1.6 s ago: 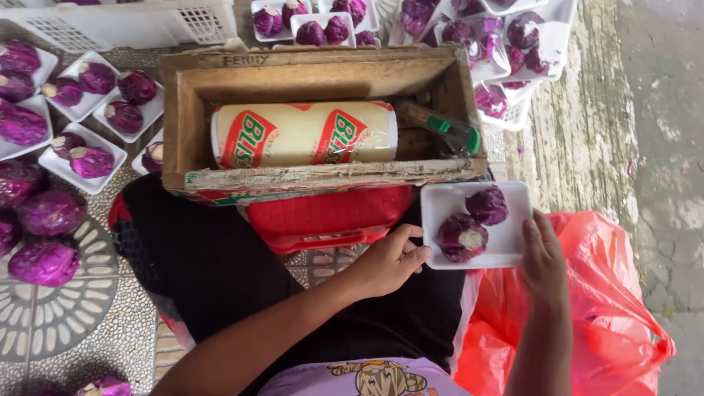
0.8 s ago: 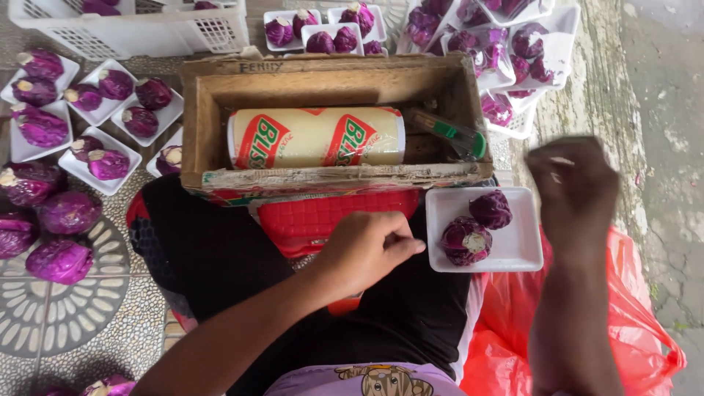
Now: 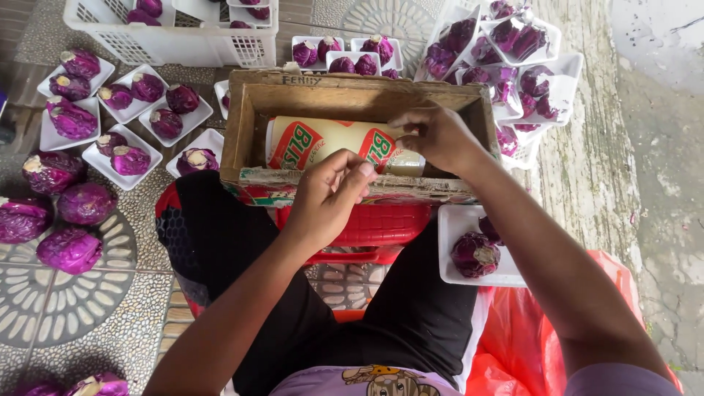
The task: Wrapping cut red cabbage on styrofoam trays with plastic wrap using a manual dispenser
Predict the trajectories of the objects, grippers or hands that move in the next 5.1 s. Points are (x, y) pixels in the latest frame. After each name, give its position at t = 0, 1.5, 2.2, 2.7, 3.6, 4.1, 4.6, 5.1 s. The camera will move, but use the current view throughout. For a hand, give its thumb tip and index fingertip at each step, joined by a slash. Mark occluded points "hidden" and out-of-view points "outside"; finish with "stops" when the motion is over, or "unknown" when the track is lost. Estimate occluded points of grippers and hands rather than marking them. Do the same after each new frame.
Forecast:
roll of plastic wrap: (344, 148) (348, 143) (351, 141) (359, 140) (369, 139) (368, 135) (359, 152) (379, 141)
left hand: (367, 167)/(375, 181) (366, 133)/(363, 131) (361, 149)/(359, 144) (296, 152)/(293, 149) (331, 143)/(334, 130) (302, 131)/(298, 126) (362, 75)/(351, 82) (411, 76)/(422, 80)
right hand: (398, 141)/(396, 129) (411, 128)/(413, 129) (407, 117)/(401, 110) (413, 92)/(411, 90) (420, 85)/(418, 83) (431, 77)/(430, 76) (465, 49)/(465, 52) (669, 218)/(679, 209)

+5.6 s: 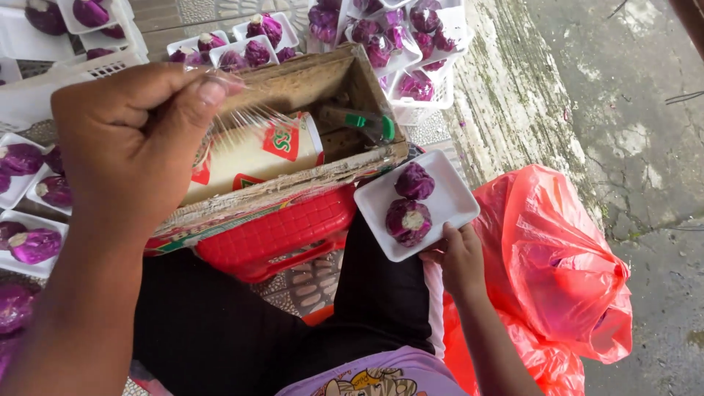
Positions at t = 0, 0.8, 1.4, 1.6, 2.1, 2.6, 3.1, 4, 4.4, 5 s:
white foam tray with two red cabbages: (416, 206) (375, 255) (268, 230) (268, 228) (276, 210) (278, 190) (281, 174) (288, 191) (279, 201) (281, 201)
roll of plastic wrap: (251, 155) (211, 173) (233, 173) (248, 170) (148, 239) hidden (156, 221) (228, 161) stops
left hand: (219, 81)/(229, 81) (226, 61)/(159, 122) (220, 21)/(214, 62) outside/(212, 46) unknown
right hand: (449, 225)/(442, 225) (416, 237)/(396, 233) (312, 248)/(287, 170) (309, 251)/(287, 170) (308, 212)/(297, 166) (333, 210)/(326, 160) (345, 148)/(302, 144) (294, 167)/(280, 187) (299, 169)/(280, 187) (309, 182)/(285, 173)

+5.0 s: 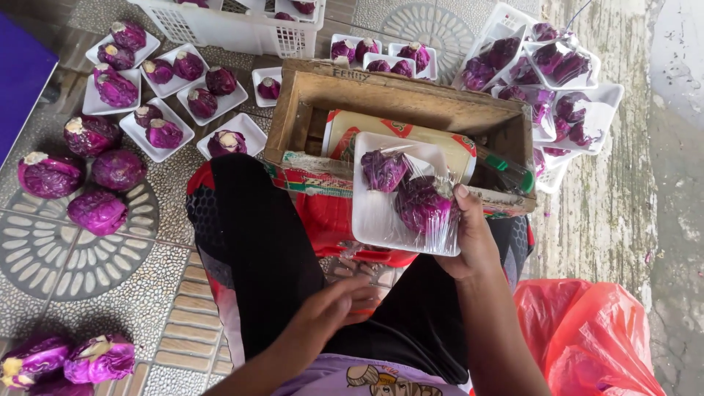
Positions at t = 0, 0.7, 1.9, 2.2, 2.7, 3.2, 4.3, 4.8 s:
white foam tray with two red cabbages: (406, 194) (388, 217) (389, 265) (391, 266) (388, 265) (385, 274) (373, 291) (382, 283)
green and clear utility knife: (503, 166) (503, 166) (513, 149) (517, 123) (382, 170) (429, 191) (521, 163) (502, 162)
left hand: (342, 293)/(369, 279) (384, 236)/(361, 186) (380, 298)/(362, 237) (383, 299)/(364, 241) (376, 294)/(364, 241) (373, 304)/(360, 249) (365, 317)/(349, 263) (372, 314)/(356, 259)
right hand: (458, 189)/(423, 173) (417, 243)/(435, 181) (536, 175)/(531, 178) (540, 157)/(530, 150) (401, 181)/(387, 165) (461, 201)/(442, 179) (529, 164)/(521, 178) (481, 155)/(489, 157)

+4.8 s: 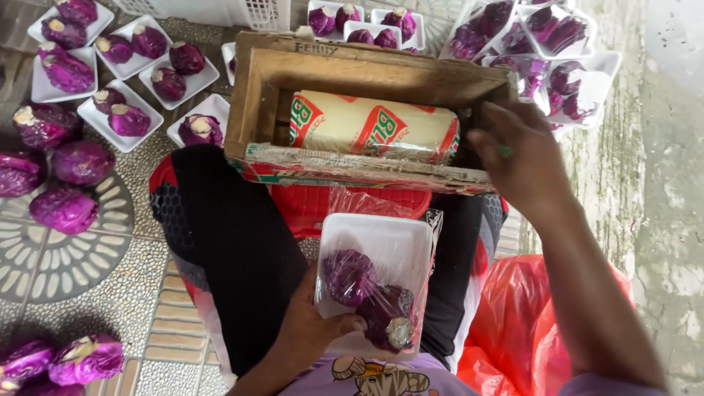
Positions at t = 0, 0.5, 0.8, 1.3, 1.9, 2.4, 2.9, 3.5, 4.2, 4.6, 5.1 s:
white foam tray with two red cabbages: (374, 285) (373, 293) (371, 304) (368, 313) (368, 317) (371, 311) (370, 318) (371, 323) (368, 333) (366, 338) (370, 341)
left hand: (365, 320)/(345, 258) (369, 332)/(351, 275) (352, 333)/(349, 284) (338, 218)/(331, 245) (339, 223)/(349, 239) (322, 222)/(334, 242) (334, 247)/(339, 258) (337, 266)/(324, 283) (322, 350)/(322, 350) (321, 363)/(324, 373) (299, 269)/(281, 285)
right hand: (478, 142)/(486, 143) (421, 223)/(395, 233) (415, 224)/(396, 235) (410, 225)/(394, 249) (421, 221)/(403, 251) (421, 209)/(416, 244) (398, 228)/(406, 260) (382, 267)/(385, 266) (363, 291)/(354, 285) (357, 305)/(348, 306) (359, 316)/(346, 311)

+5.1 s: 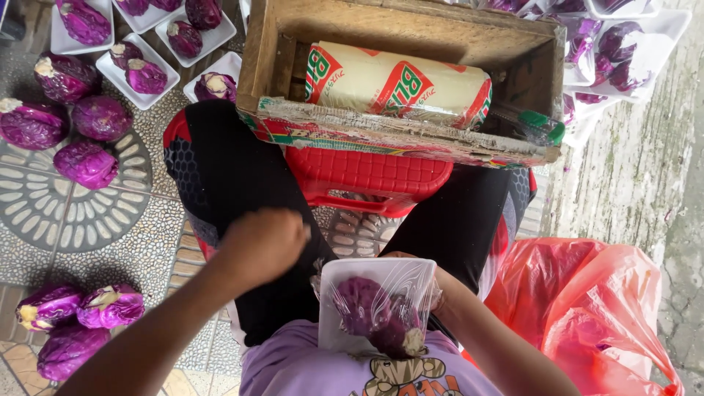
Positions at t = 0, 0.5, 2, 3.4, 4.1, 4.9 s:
white foam tray with two red cabbages: (376, 307) (368, 298) (390, 256) (390, 273) (385, 274) (384, 272)
left hand: (308, 232)/(290, 247) (426, 267)/(378, 256) (353, 234)/(376, 239) (365, 270)/(378, 248) (400, 202)/(391, 217) (384, 196)/(367, 212)
right hand: (367, 282)/(354, 277) (374, 260)/(363, 253) (414, 198)/(399, 206) (423, 198)/(416, 211) (409, 193)/(401, 207) (410, 193)/(403, 210)

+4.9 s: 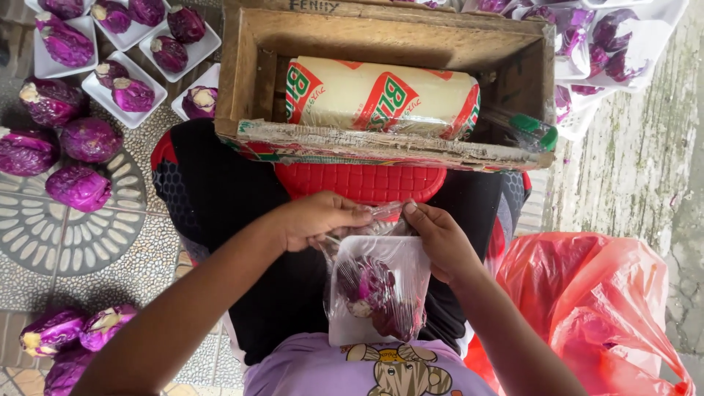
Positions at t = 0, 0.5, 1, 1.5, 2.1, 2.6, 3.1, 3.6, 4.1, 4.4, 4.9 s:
left hand: (374, 212)/(358, 229) (369, 212)/(373, 228) (360, 207)/(366, 222) (366, 210)/(368, 227) (365, 214)/(367, 230) (371, 215)/(369, 234) (367, 215)/(365, 234) (366, 215)/(366, 232) (365, 214)/(364, 229) (360, 227)/(344, 244) (352, 242)/(351, 229)
right hand: (402, 205)/(396, 223) (414, 211)/(428, 227) (442, 214)/(429, 229) (423, 247)/(417, 254) (428, 230)/(431, 245) (432, 215)/(429, 223) (439, 210)/(437, 220) (431, 218)/(426, 243) (412, 223)/(413, 231) (411, 227)/(410, 233) (403, 233)/(415, 247)

